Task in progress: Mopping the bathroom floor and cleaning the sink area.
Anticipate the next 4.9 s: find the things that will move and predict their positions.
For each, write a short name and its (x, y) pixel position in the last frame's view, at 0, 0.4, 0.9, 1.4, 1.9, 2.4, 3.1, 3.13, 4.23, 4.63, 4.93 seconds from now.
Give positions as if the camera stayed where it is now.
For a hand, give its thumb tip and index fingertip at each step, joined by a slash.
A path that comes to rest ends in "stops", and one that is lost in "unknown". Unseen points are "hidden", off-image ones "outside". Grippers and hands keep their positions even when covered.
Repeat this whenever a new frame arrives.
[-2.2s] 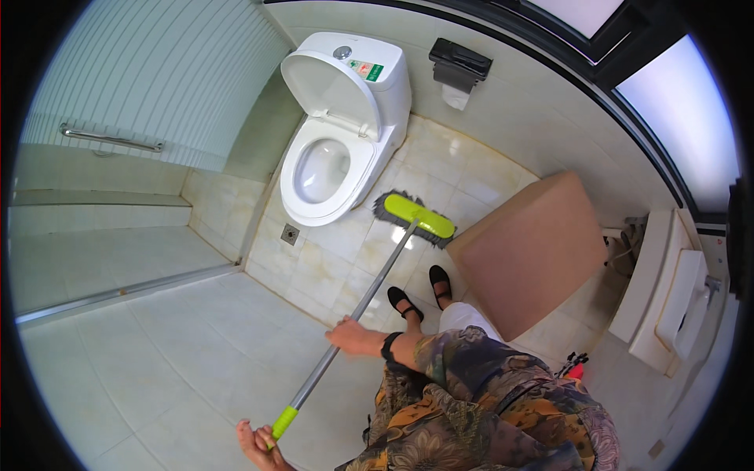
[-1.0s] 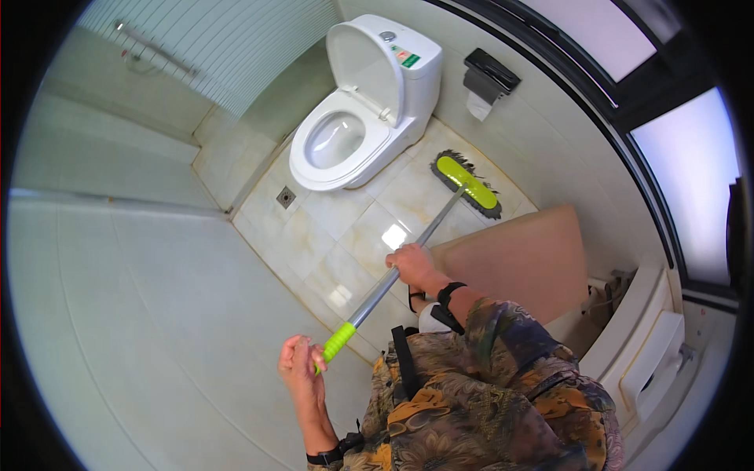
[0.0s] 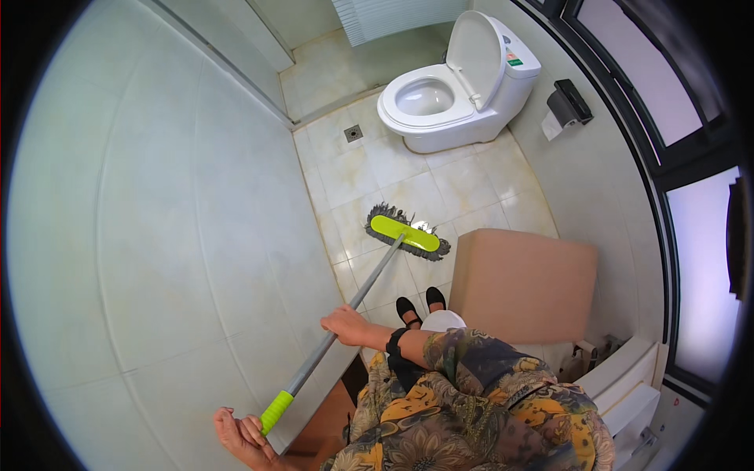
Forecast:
lime green flat mop with metal pole: (403, 235) (413, 215) (417, 195) (355, 261) (373, 224) (421, 198) (353, 365) (351, 370) (468, 414) (471, 396) (450, 376)
left hand: (222, 416)/(229, 413) (284, 398)/(282, 393) (345, 338)/(347, 334) (283, 466)/(287, 464) (291, 438)/(293, 437) (336, 353)/(336, 351) outside outside outside outside outside
right hand: (339, 329)/(332, 330) (362, 305)/(353, 303) (403, 264)/(398, 259) (354, 375)/(350, 374) (358, 347)/(356, 346) (396, 276)/(389, 272) (332, 399)/(326, 397) (328, 402)/(321, 400) (409, 405)/(405, 398) (411, 386)/(408, 376) (398, 371)/(392, 363)

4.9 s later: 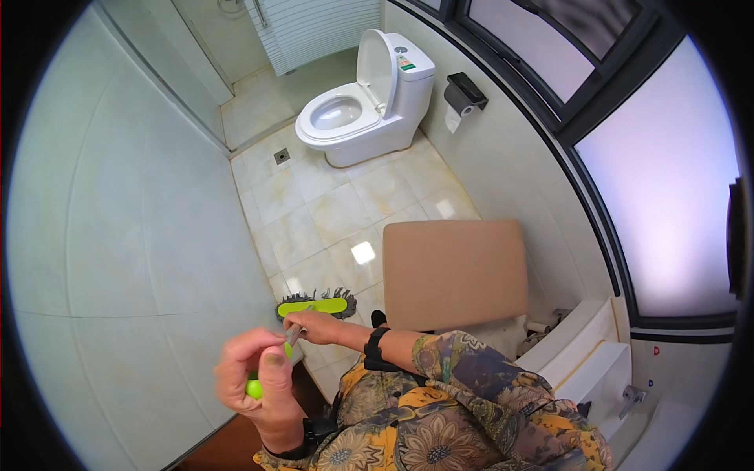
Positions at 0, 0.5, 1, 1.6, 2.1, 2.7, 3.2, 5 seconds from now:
lime green flat mop with metal pole: (312, 306) (305, 301) (313, 295) (393, 264) (432, 277) (415, 233) (381, 239) hidden
tan rectangular ottoman: (455, 273) (455, 273) (455, 273) (455, 273) (455, 273) (455, 273) (440, 244) (377, 206)
left hand: (269, 349)/(271, 341) (229, 337)/(238, 330) (211, 323)/(223, 317) (322, 356)/(332, 338) (279, 397)/(296, 383) (196, 321)/(230, 325) (162, 365)/(190, 384) unknown
right hand: (297, 336)/(289, 326) (295, 335)/(287, 328) (291, 330)/(286, 324) (344, 316)/(341, 309) (400, 300)/(396, 294) (501, 264)/(501, 267) (517, 245)/(521, 249) (427, 155)/(436, 143)

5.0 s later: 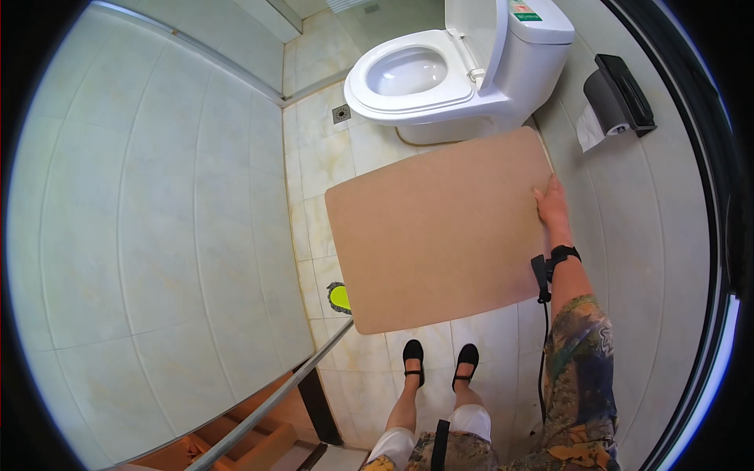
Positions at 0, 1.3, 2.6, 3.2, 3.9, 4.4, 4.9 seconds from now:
lime green flat mop with metal pole: hidden (337, 319) outside outside outside (328, 467) outside
tan rectangular ottoman: (438, 231) (434, 214) stops
right hand: (535, 190)/(554, 174) (342, 294)/(345, 288) (384, 468)/(383, 467) (484, 449)/(483, 449) (355, 454)/(352, 453) (271, 467)/(269, 466) (327, 461)/(323, 460)

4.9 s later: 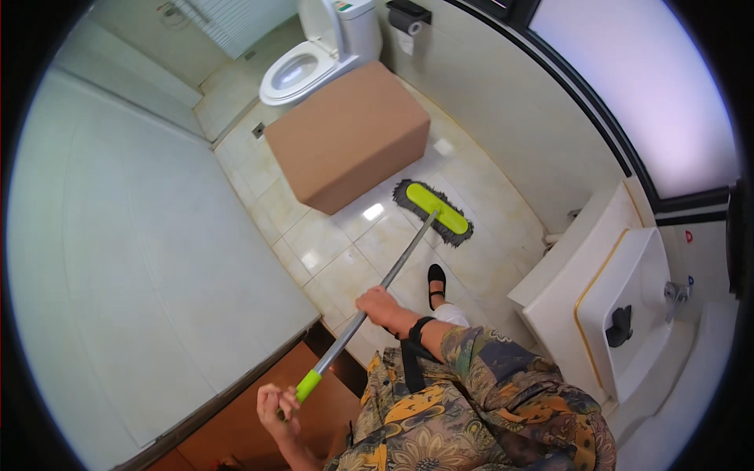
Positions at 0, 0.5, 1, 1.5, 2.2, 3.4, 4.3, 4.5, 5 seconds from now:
lime green flat mop with metal pole: (437, 211) (521, 166) (529, 227) (437, 251) (422, 214) (297, 338) (274, 328) (269, 338) (273, 361)
left hand: (270, 392)/(277, 392) (384, 268)/(391, 272) (395, 300)/(402, 304) (269, 395)/(277, 393) (306, 379)/(311, 376) outside outside outside/(344, 469) outside
right hand: (368, 309)/(364, 309) (451, 233)/(448, 231) (462, 278)/(460, 275) (370, 329)/(369, 330) (392, 298)/(389, 300) (349, 413)/(351, 413) (352, 383)/(349, 386) (341, 370)/(340, 374) (345, 365)/(347, 367)

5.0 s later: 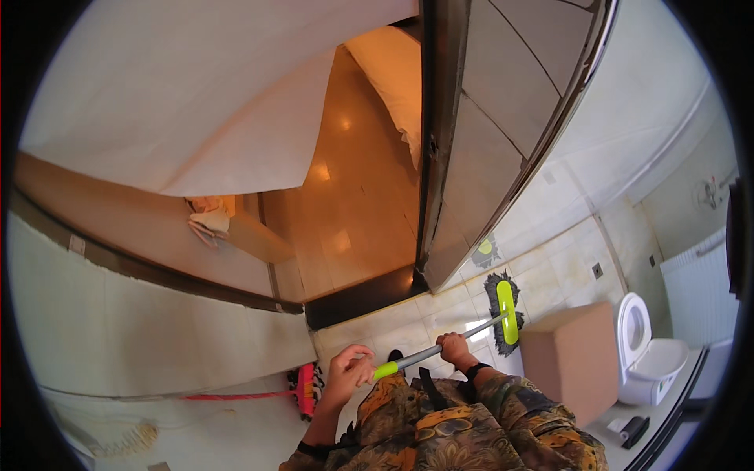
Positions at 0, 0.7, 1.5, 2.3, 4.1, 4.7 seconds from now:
lime green flat mop with metal pole: (507, 313) (512, 338) (389, 371) (446, 351) (345, 424) (399, 424)
left hand: (368, 356)/(372, 355) (422, 387)/(427, 385) outside outside outside outside
right hand: (442, 347)/(438, 345) (469, 358)/(467, 357) (378, 447)/(374, 447) (433, 420)/(428, 419) (382, 455)/(378, 460) (429, 459)/(426, 462)

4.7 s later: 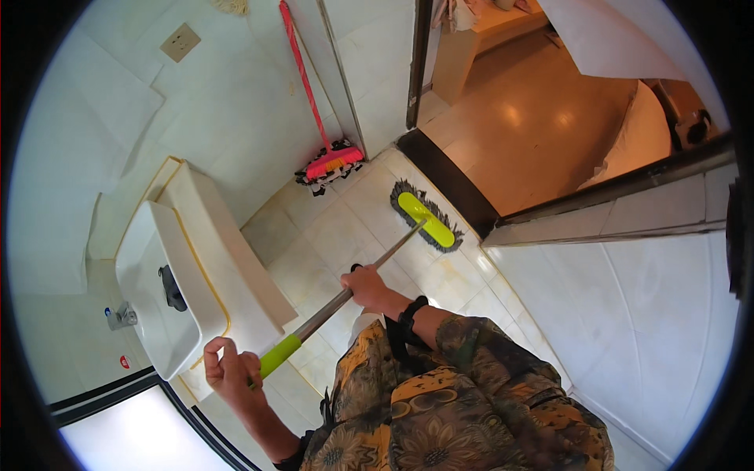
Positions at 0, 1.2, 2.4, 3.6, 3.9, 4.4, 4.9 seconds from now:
lime green flat mop with metal pole: (425, 220) (338, 249) (313, 335) (350, 364) (319, 319) (315, 300) (352, 392)
left hand: (228, 343)/(229, 345) (164, 301)/(173, 302) outside outside (417, 464)/(416, 450) (414, 439)/(411, 429) outside
right hand: (355, 291)/(348, 290) (308, 287)/(303, 287) (372, 372)/(371, 373) (420, 417)/(419, 420) (384, 365)/(384, 368) (382, 342)/(375, 346) (445, 430)/(440, 433)

